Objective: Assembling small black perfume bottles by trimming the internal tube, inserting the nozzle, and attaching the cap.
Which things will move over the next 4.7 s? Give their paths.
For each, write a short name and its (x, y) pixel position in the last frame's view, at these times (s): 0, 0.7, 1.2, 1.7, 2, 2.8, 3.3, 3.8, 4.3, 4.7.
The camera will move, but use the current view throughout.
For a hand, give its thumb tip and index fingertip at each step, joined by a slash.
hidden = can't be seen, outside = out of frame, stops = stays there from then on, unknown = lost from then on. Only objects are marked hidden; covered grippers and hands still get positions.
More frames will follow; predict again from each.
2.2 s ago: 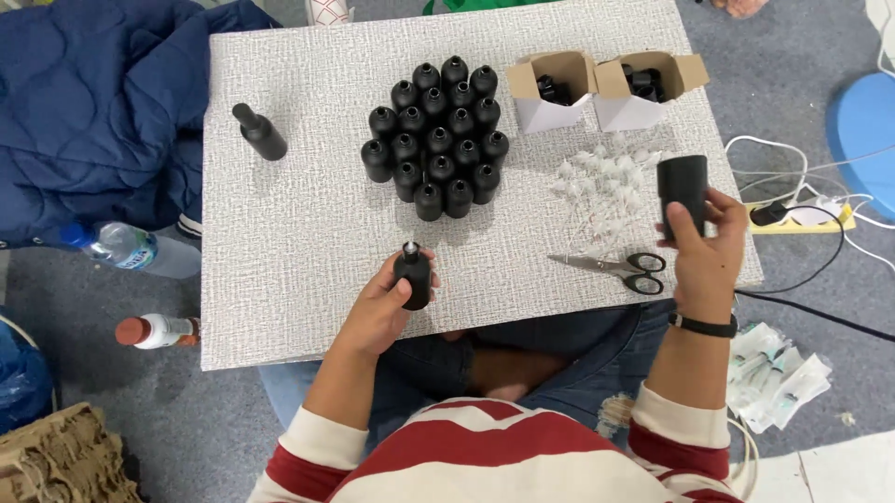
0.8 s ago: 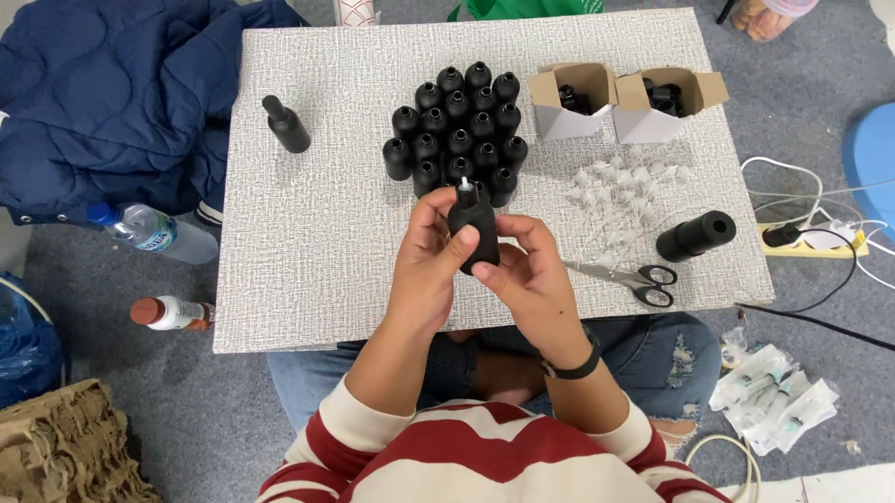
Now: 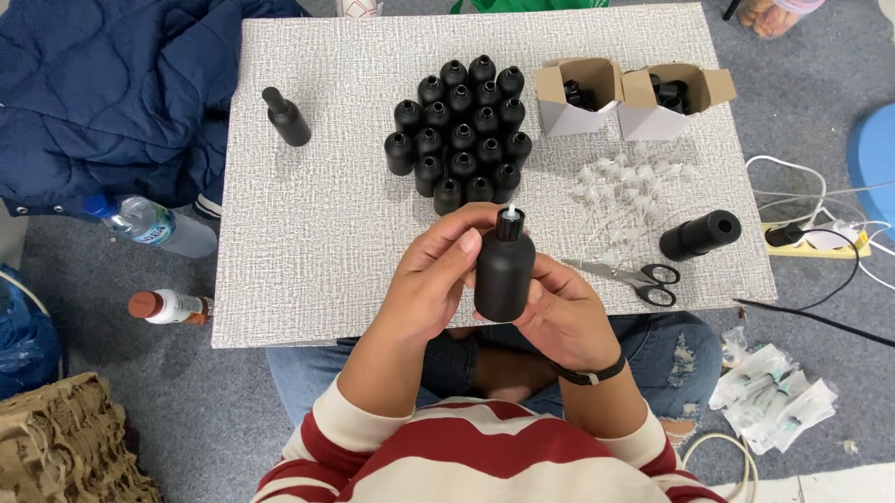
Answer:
black perfume bottle with white nozzle: (503, 270) (488, 257) (471, 248) (471, 258) (471, 264) (459, 259) (463, 267) (472, 254) (471, 261) (471, 273)
black cylindrical pressing tool: (699, 236) (699, 236) (700, 232) (602, 248) (580, 255) (560, 258) (558, 269) (564, 259) (563, 264) (557, 273)
left hand: (466, 237)/(494, 223) (501, 283)/(498, 211) (487, 283)/(463, 221) (497, 284)/(479, 231) (497, 290)/(485, 240) (455, 229)/(472, 264) (483, 283)/(471, 288) (493, 291)/(470, 256) (486, 299)/(463, 254) (477, 312)/(462, 258)
right hand: (531, 285)/(502, 254) (607, 212)/(619, 196) (684, 233)/(730, 208) (624, 262)/(637, 203) (587, 278)/(612, 220) (544, 300)/(540, 223) (540, 290)/(537, 228) (550, 279)/(552, 215) (551, 291)/(547, 224) (550, 317)/(537, 245)

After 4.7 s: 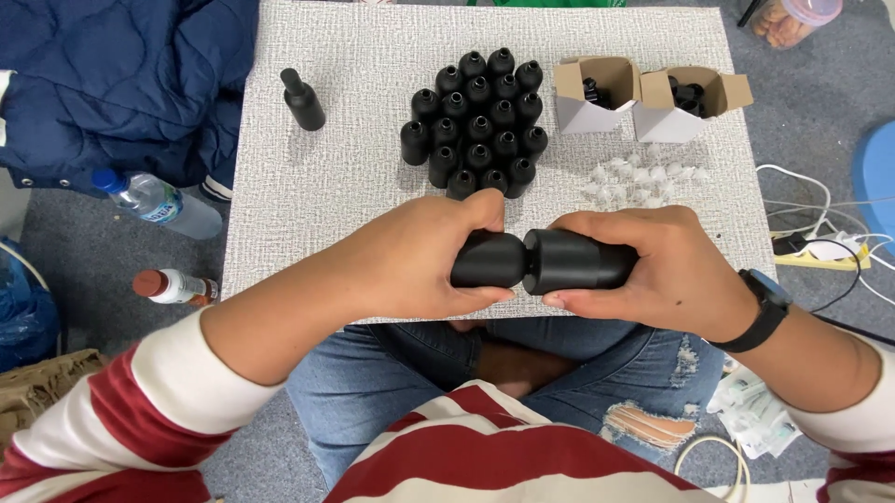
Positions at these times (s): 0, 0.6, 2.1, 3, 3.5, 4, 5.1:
black perfume bottle with white nozzle: (489, 260) (438, 215) (464, 235) (516, 206) (537, 245) (542, 260) (505, 264)
black cylindrical pressing tool: (580, 261) (760, 182) (560, 223) (581, 216) stops
left hand: (494, 299)/(481, 244) (456, 242)/(446, 199) (449, 243)/(473, 211) (504, 219)/(514, 185) (511, 204)/(544, 189) (517, 220)/(542, 206) (490, 241)/(509, 222)
right hand: (566, 307)/(556, 235) (739, 197)/(802, 169) (542, 237)/(562, 188) (519, 257)/(528, 201) (521, 292)/(535, 239) (587, 278)/(508, 250) (543, 277)/(495, 261)

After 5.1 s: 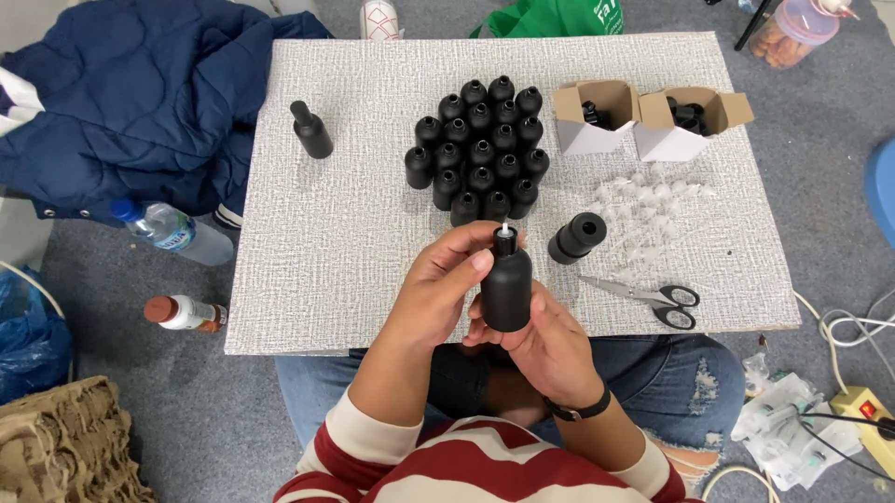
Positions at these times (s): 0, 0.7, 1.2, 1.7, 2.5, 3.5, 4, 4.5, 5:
left hand: (491, 261)/(509, 243) (496, 261)/(517, 249) (501, 261)/(512, 246) (497, 273)/(520, 247) (507, 291)/(517, 235) (516, 293)/(511, 232) (508, 288)/(508, 230) (502, 282)/(502, 223) (509, 286)/(501, 226)
right hand: (544, 295)/(497, 280) (543, 303)/(501, 286) (520, 314)/(506, 277) (536, 299)/(501, 268) (542, 301)/(509, 278) (535, 303)/(515, 271) (536, 302)/(516, 267) (525, 310)/(522, 269) (509, 318)/(525, 264)

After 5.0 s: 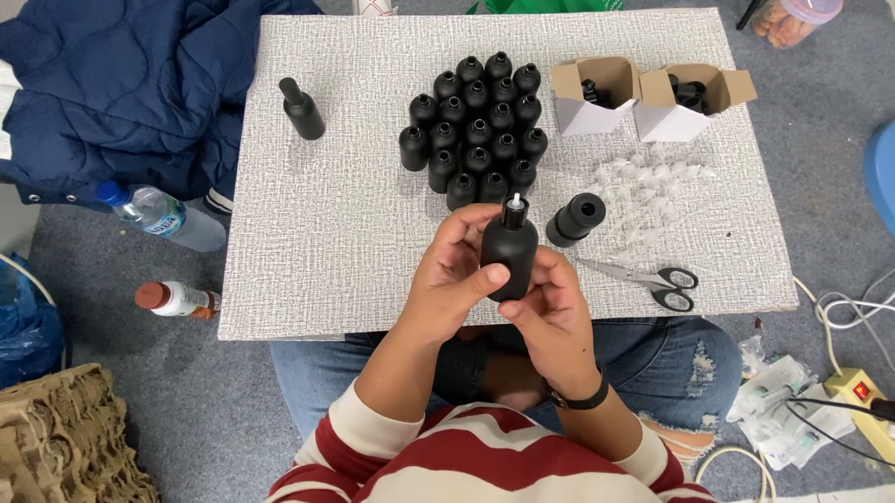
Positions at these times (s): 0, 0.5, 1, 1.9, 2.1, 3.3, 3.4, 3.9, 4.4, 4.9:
black perfume bottle with white nozzle: (509, 251) (522, 262) (535, 280) (539, 286) (536, 286) (520, 260) (523, 260) (517, 251) (515, 245) (501, 228)
left hand: (507, 271)/(499, 209) (498, 254)/(517, 211) (502, 260)/(545, 227) (513, 278)/(566, 240) (517, 281)/(571, 247) (510, 248)/(521, 208) (507, 244)/(525, 209) (521, 269)/(510, 202) (519, 256)/(521, 195) (497, 227)/(504, 180)
right hand: (507, 304)/(523, 248) (541, 307)/(522, 255) (519, 341)/(549, 273) (509, 321)/(577, 291) (511, 315)/(574, 287) (525, 305)/(529, 258) (526, 301)/(528, 252) (524, 296)/(533, 251) (539, 284)/(524, 248) (465, 316)/(531, 260)

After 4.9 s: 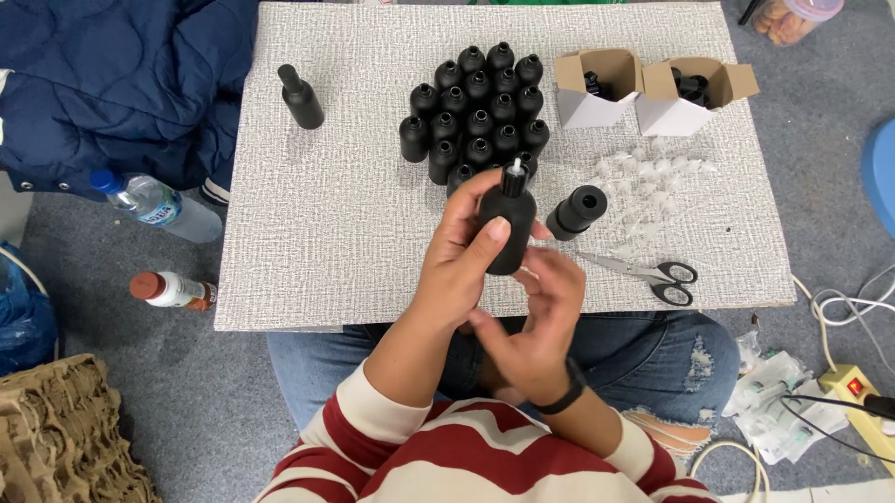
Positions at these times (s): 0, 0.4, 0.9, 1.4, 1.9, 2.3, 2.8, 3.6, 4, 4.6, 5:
black perfume bottle with white nozzle: (505, 224) (498, 204) (515, 202) (499, 196) (491, 195) (503, 214) (519, 220) (511, 224) (523, 239) (525, 245) (519, 238)
left hand: (501, 222)/(508, 175) (511, 212)/(496, 154) (534, 235)/(520, 162) (518, 224)/(505, 156) (511, 223)/(488, 164) (498, 233)/(493, 176) (489, 231)/(495, 198) (500, 247)/(488, 202) (518, 265)/(507, 214) (503, 248)/(505, 205) (510, 259)/(501, 194)
right hand: (466, 312)/(534, 256) (404, 385)/(409, 376) (401, 435)/(403, 426) (404, 423)/(396, 417) (410, 430)/(420, 394) (518, 270)/(533, 232) (501, 265)/(552, 208) (512, 273)/(542, 226) (503, 291)/(568, 203) (522, 294)/(557, 241) (525, 286)/(551, 242)

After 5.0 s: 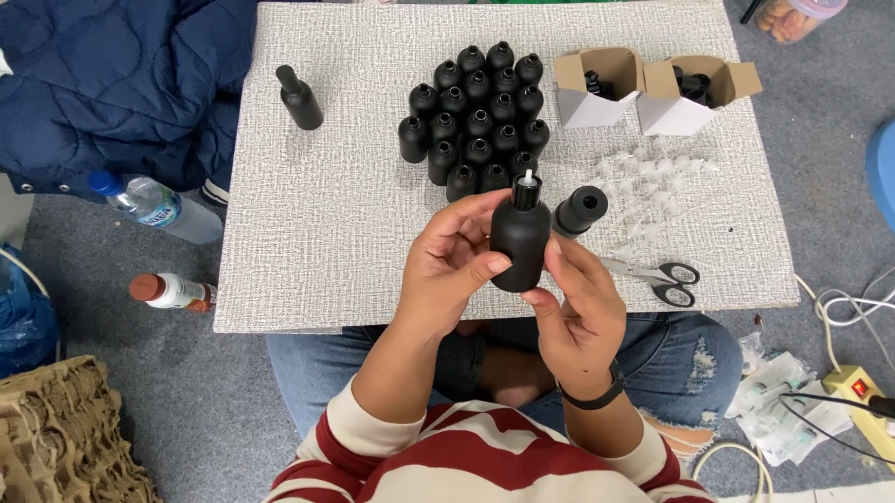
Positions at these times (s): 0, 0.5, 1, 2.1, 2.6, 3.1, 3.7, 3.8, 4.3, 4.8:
left hand: (510, 260)/(500, 195) (516, 256)/(508, 195) (508, 253)/(509, 193) (517, 260)/(506, 193) (511, 255)/(517, 201) (502, 243)/(510, 198) (500, 239)/(509, 195) (497, 240)/(508, 195) (505, 246)/(506, 203) (493, 229)/(519, 205)
right hand: (525, 288)/(551, 243) (514, 288)/(563, 231) (518, 295)/(561, 240) (530, 288)/(533, 233) (545, 275)/(526, 235) (557, 274)/(532, 242) (539, 277)/(529, 236) (545, 276)/(524, 242) (514, 290)/(515, 244) (559, 277)/(497, 288)

